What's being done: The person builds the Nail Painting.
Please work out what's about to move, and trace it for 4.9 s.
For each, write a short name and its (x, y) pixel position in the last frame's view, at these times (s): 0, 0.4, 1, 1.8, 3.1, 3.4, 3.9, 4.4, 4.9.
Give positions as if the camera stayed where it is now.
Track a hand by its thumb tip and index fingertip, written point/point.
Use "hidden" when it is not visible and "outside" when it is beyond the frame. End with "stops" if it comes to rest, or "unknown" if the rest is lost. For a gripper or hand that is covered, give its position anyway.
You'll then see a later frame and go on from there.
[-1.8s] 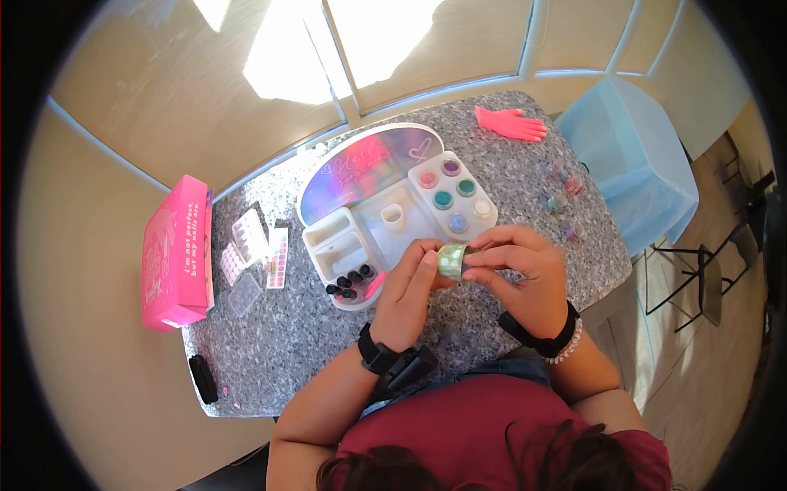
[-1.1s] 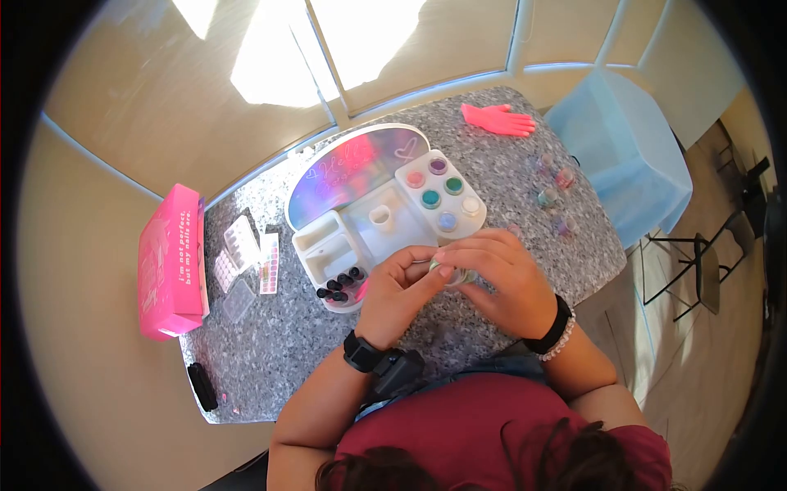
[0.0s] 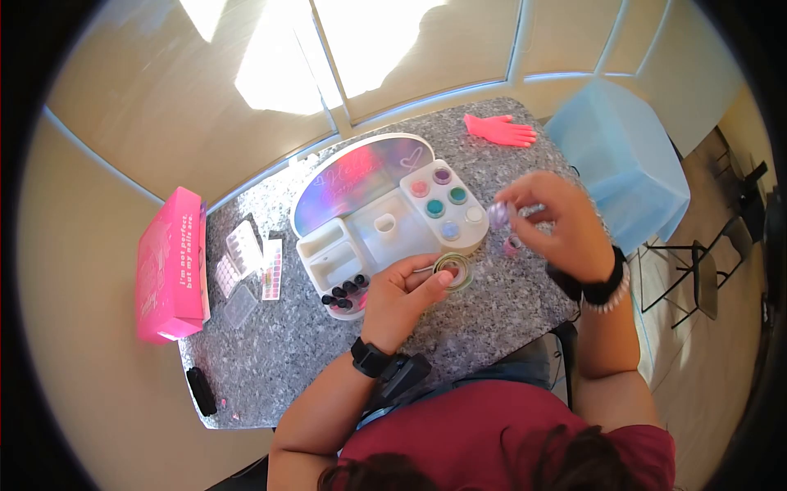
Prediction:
green patterned nail foil roll: (453, 271) (440, 265) (433, 258) (424, 258) (422, 257) (435, 267) (453, 280) (436, 283) (418, 271)
lavender nail foil roll: (498, 216) (457, 261) (445, 264) (441, 265) (432, 265) (443, 276) (447, 286) (429, 286) (408, 273)
left hand: (442, 270)/(440, 254) (441, 268)/(436, 251) (435, 264)/(434, 249) (431, 263)/(423, 249) (431, 264)/(424, 244) (440, 273)/(435, 252) (438, 274)/(436, 252) (427, 274)/(422, 245) (400, 257)/(403, 245)
right hand: (517, 214)/(505, 199) (479, 271)/(465, 251) (460, 275)/(454, 262) (452, 283)/(446, 267) (451, 278)/(445, 248) (449, 293)/(437, 249) (458, 288)/(443, 254) (445, 296)/(435, 259) (448, 289)/(439, 267)

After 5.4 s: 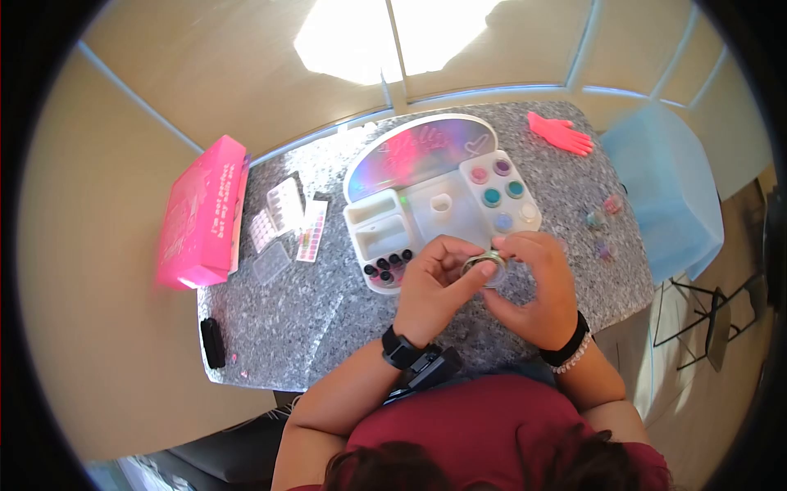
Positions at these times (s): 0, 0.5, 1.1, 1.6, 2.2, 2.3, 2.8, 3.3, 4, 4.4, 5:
green patterned nail foil roll: (483, 266) (453, 232) (372, 238) stops
light pink patterned nail foil roll: (612, 205) (612, 205) (612, 205) (612, 205) (614, 206) (612, 204) (563, 240) (490, 273) (489, 272) (480, 266) (479, 265)
purple dotted nail foil roll: (604, 252) (604, 252) (604, 252) (604, 252) (604, 252) (604, 252) (604, 252) (604, 252) (559, 252) (506, 272) (503, 269)
left hand: (484, 264)/(475, 245) (413, 254)/(403, 229) (363, 252)/(354, 239) (369, 255)/(355, 238) (318, 244)/(324, 235) (315, 244)/(323, 236) (470, 283)/(471, 255) (496, 275)/(494, 252) (488, 269)/(492, 250) (483, 269)/(486, 248) (484, 270)/(485, 243)
right hand: (487, 285)/(496, 253) (456, 245)/(456, 212) (381, 238)/(372, 215) (386, 237)/(381, 229) (604, 208)/(607, 190) (619, 204)/(624, 187) (565, 247)/(569, 224) (512, 291)/(511, 262) (573, 254)/(575, 243) (509, 283)/(511, 266) (506, 279)/(508, 265)

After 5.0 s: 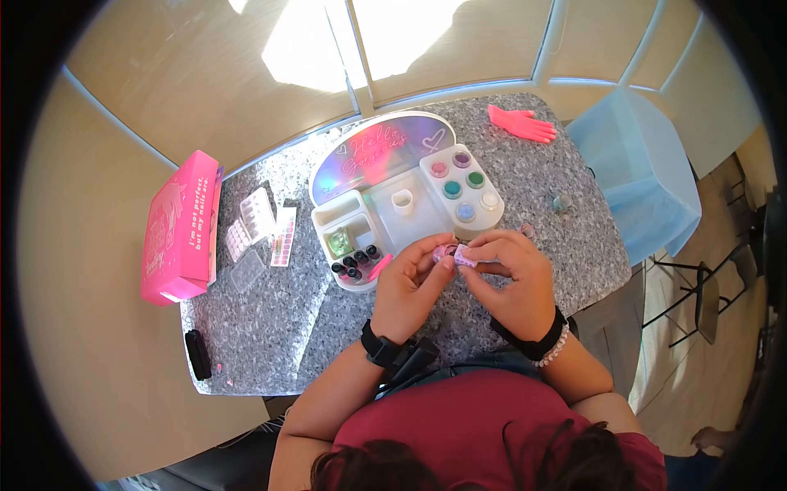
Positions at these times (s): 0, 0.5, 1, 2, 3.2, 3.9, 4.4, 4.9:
light pink patterned nail foil roll: (444, 255) (442, 255) (441, 256) (436, 252) (470, 270) (451, 271) (466, 275) (492, 293)
purple dotted nail foil roll: (465, 255) (463, 255) (456, 257) (467, 261) (500, 279) stops
left hand: (448, 259)/(447, 233) (448, 257)/(446, 233) (448, 258)/(444, 235) (442, 253)/(434, 227) (462, 276)/(461, 252) (467, 283)/(457, 272) (470, 287)/(452, 267) (480, 305)/(479, 273)
right hand: (468, 265)/(469, 250) (465, 267)/(468, 259) (461, 271)/(461, 264) (472, 263)/(474, 243) (504, 262)/(491, 248) (488, 291)/(487, 266) (486, 289)/(477, 261) (506, 270)/(503, 263)

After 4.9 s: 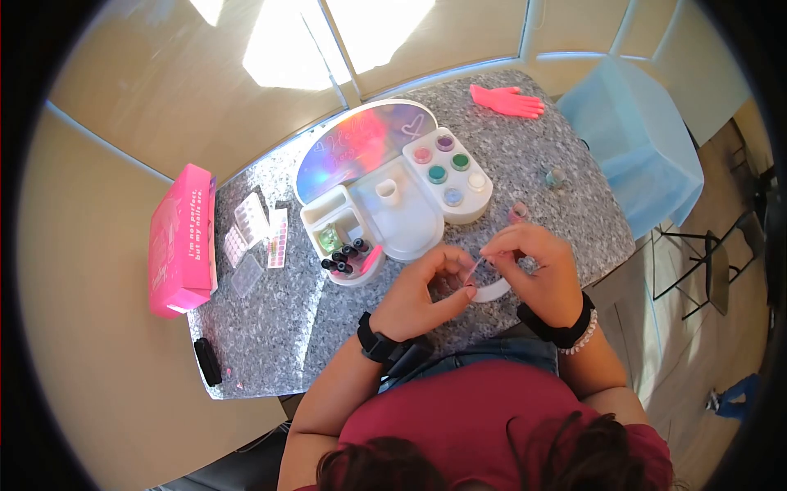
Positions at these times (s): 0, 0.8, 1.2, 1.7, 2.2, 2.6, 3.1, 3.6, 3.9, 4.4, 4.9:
light pink patterned nail foil roll: (481, 277) (493, 252) (486, 260) (496, 244) (491, 259) (479, 268) (468, 273) (473, 245) (454, 243) (469, 254) (456, 241)
left hand: (472, 291)/(469, 257) (469, 270)/(466, 255) (474, 270)/(477, 252) (483, 263)/(470, 243) (482, 275)/(465, 266) (472, 273)/(463, 236) (455, 239)/(464, 230) (458, 238)/(476, 243) (465, 253)/(475, 249) (482, 295)/(478, 282) (459, 249)/(454, 228)
right hand: (495, 253)/(491, 245) (525, 242)/(528, 233) (512, 254)/(509, 253) (520, 251)/(511, 242) (499, 276)/(500, 257) (492, 277)/(487, 262) (479, 281)/(478, 244) (481, 259)/(482, 241) (471, 272)/(463, 236) (482, 250)/(478, 228) (468, 277)/(460, 263)

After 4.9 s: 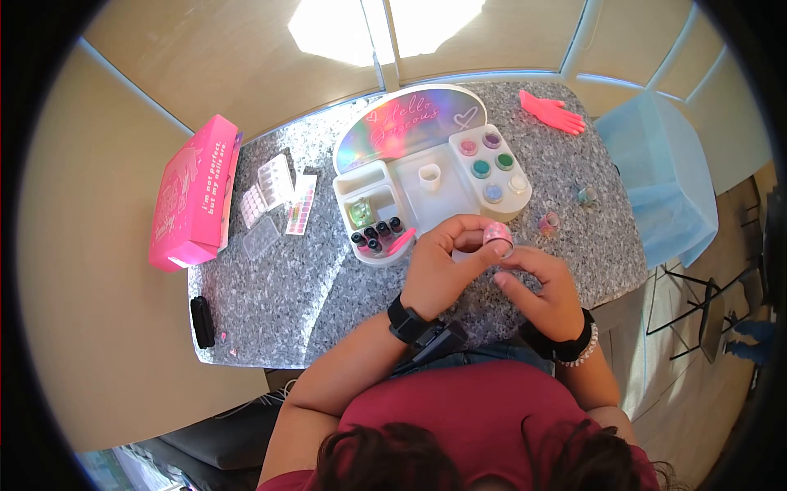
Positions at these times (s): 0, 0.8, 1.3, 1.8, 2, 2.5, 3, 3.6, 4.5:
light pink patterned nail foil roll: (497, 237) (510, 252) (498, 239) (478, 230) (483, 233) (500, 265) (481, 254) stops
bright pink floral nail foil roll: (548, 223) (548, 223) (545, 226) (511, 239) (510, 239) (531, 229) (512, 239) (518, 241) (498, 243)
left hand: (498, 246)/(494, 224) (504, 266)/(508, 233) (498, 249)/(497, 221) (484, 235)/(479, 214) (490, 238)/(484, 215) (497, 257)/(498, 245) (505, 255)/(495, 219) (496, 257)/(498, 219) (490, 252)/(495, 226)
right hand: (503, 275)/(496, 260) (520, 242)/(509, 233) (545, 230)/(546, 213) (515, 250)/(516, 227) (512, 249)/(514, 230) (532, 238)/(534, 215) (519, 244)/(525, 228) (549, 227)/(541, 228) (502, 249)/(504, 222)

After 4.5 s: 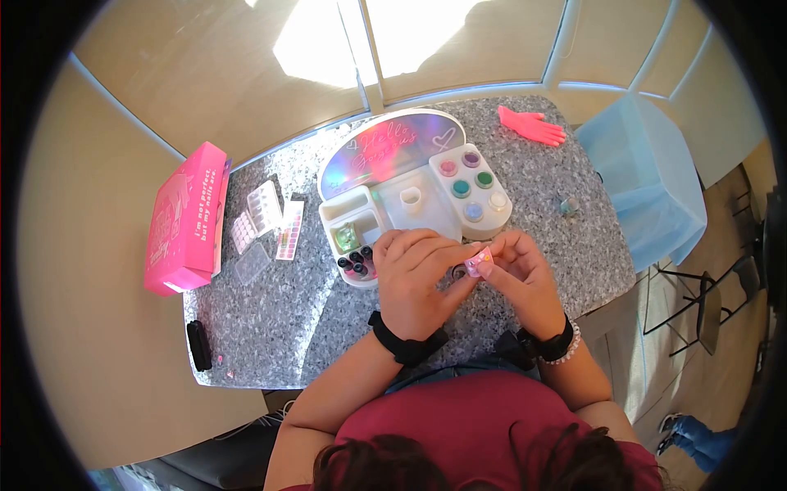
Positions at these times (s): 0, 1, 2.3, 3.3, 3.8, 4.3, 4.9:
light pink patterned nail foil roll: (459, 273) (461, 274) (458, 276) (460, 277) (461, 278) (419, 269) (343, 220)
teal patterned nail foil roll: (568, 207) (568, 207) (568, 207) (567, 213) (497, 256) (482, 260) (385, 204)
left hand: (470, 270)/(473, 246) (471, 295)/(465, 247) (460, 284)/(453, 248) (470, 285)/(467, 269) (475, 292)/(472, 260) (426, 279)/(428, 256) (354, 227)/(345, 203)
right hand: (482, 267)/(483, 241) (493, 264)/(488, 247) (468, 274)/(469, 266) (569, 222)/(566, 207) (504, 268)/(499, 248) (491, 271)/(485, 248) (393, 213)/(384, 193)

